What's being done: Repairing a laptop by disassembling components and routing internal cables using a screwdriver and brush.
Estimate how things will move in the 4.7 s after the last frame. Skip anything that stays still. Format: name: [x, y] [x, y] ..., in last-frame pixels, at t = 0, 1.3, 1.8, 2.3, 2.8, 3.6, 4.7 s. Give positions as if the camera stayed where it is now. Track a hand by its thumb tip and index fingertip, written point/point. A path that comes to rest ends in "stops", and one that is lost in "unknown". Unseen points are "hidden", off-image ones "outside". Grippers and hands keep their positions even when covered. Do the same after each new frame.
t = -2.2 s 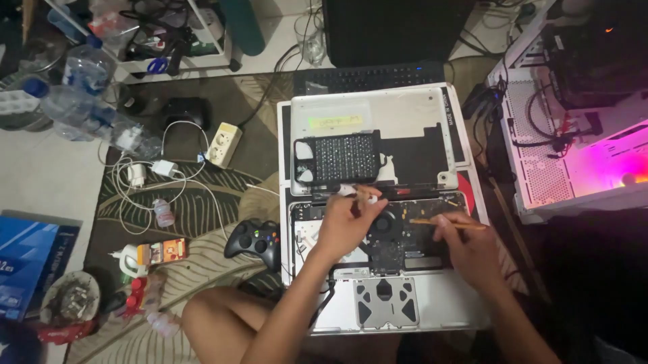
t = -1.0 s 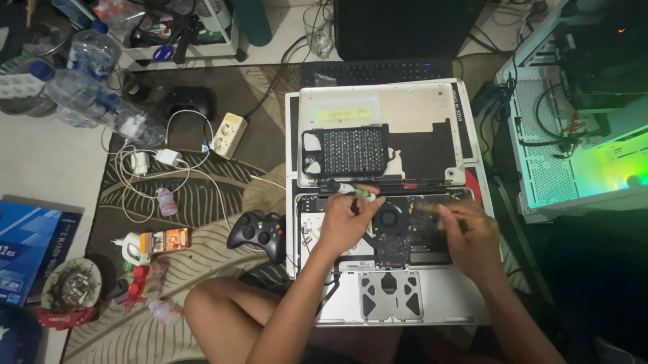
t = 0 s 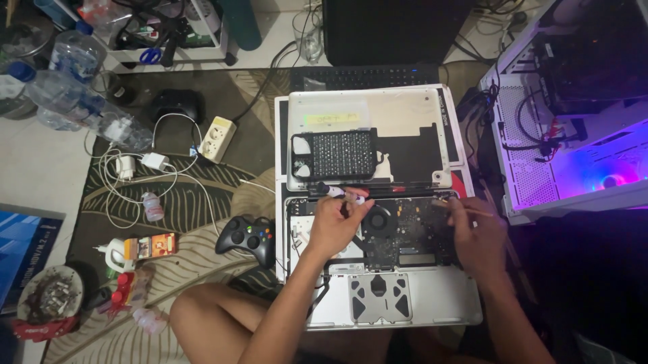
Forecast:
small wooden-handled brush: [462, 208] [476, 211] [464, 209] [449, 217] [444, 226] [430, 229] [436, 229]
right hand: [453, 201]/[450, 215] [471, 200]/[474, 217] [457, 204]/[456, 211] [439, 214]/[437, 222] [432, 218]/[429, 237] [421, 226]/[425, 239] [424, 225]/[422, 243]

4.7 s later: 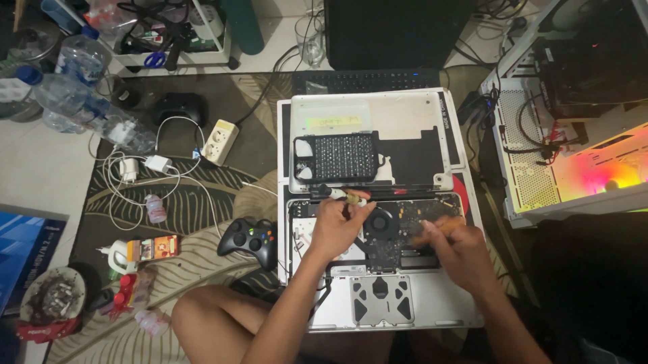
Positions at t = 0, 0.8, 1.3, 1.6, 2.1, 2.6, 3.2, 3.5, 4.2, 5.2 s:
small wooden-handled brush: [435, 232] [438, 226] [438, 226] [436, 229] [433, 231] [435, 230] [435, 228] [437, 230] [433, 232] [407, 257]
left hand: [371, 203]/[367, 215] [378, 203]/[357, 229] [373, 203]/[359, 227] [374, 206]/[363, 225] [375, 206]/[363, 222] [376, 206]/[359, 228] [372, 203]/[357, 228] [373, 206]/[354, 230] [377, 204]/[357, 226] [376, 213]/[367, 218]
right hand: [423, 228]/[421, 246] [426, 227]/[429, 244] [426, 225]/[426, 241] [420, 226]/[421, 242] [425, 226]/[421, 240] [430, 225]/[428, 246] [425, 227]/[425, 242] [427, 224]/[423, 244] [425, 226]/[430, 255] [394, 260]/[392, 271]

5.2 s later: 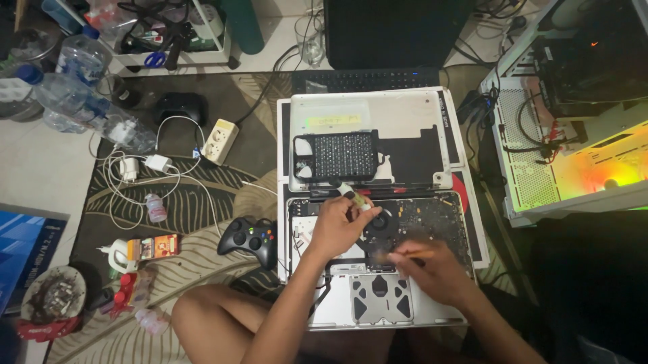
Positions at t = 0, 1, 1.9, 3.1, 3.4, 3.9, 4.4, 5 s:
small wooden-handled brush: [407, 256] [435, 244] [438, 227] [479, 229] [490, 232] [498, 235] [474, 239] [484, 239]
left hand: [376, 211]/[367, 217] [376, 211]/[370, 214] [373, 214]/[366, 216] [374, 213]/[371, 211] [376, 213]/[370, 212] [376, 212]/[358, 227] [376, 212]/[370, 214] [376, 213]/[371, 210]
right hand: [394, 258]/[392, 269] [429, 242]/[424, 257] [428, 227]/[426, 236] [476, 224]/[474, 228] [484, 223]/[466, 232] [487, 226]/[480, 249] [463, 237]/[463, 259] [476, 226]/[474, 248]

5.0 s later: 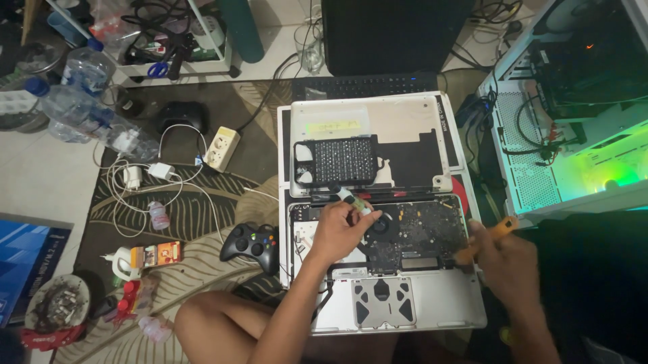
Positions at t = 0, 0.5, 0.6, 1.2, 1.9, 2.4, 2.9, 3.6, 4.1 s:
small wooden-handled brush: [485, 241] [486, 230] [484, 231] [478, 230] [478, 222] [477, 222] [481, 230] [469, 233] [470, 237]
left hand: [376, 216]/[372, 214] [376, 216]/[371, 216] [377, 216]/[362, 228] [376, 217]/[372, 219] [377, 217]/[373, 217] [378, 219]/[371, 220] [381, 217]/[362, 230] [377, 216]/[372, 216] [378, 217]/[372, 217]
right hand: [476, 228]/[475, 250] [479, 226]/[467, 240] [477, 226]/[462, 231] [473, 229]/[462, 229] [472, 219]/[466, 210] [468, 214]/[462, 209] [475, 218]/[461, 229] [468, 227]/[447, 229] [467, 231]/[447, 230]

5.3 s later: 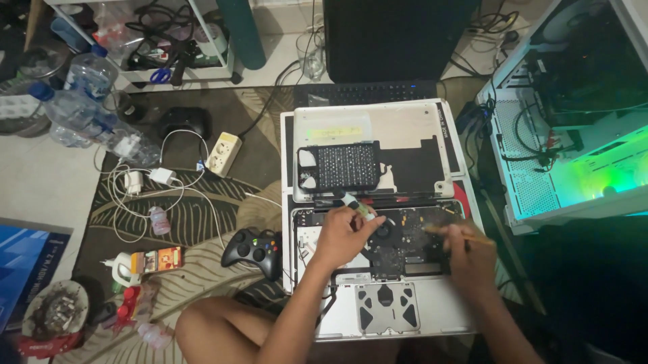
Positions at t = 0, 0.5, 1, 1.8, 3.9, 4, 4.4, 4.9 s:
white and black screwdriver: [357, 205] [356, 206] [356, 206] [357, 206] hidden [348, 261] [329, 176] [239, 196]
right hand: [454, 230]/[443, 240] [454, 230]/[444, 232] [455, 229]/[441, 236] [461, 225]/[443, 241] [466, 224]/[449, 233] [464, 229]/[449, 232] [461, 223]/[444, 234] [463, 224]/[445, 232]

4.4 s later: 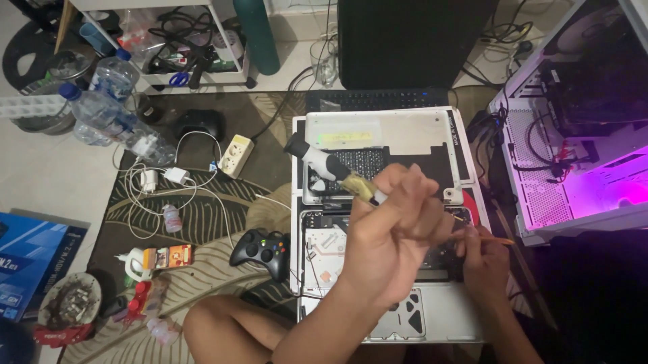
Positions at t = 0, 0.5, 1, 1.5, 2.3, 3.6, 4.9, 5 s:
white and black screwdriver: [344, 177] [254, 194] [376, 207] [373, 208] [369, 224] stops
left hand: [412, 182]/[421, 194] [299, 182]/[297, 173] [394, 219]/[397, 230] [391, 218]/[395, 238] [399, 228]/[400, 227] [397, 225]/[400, 222] stops

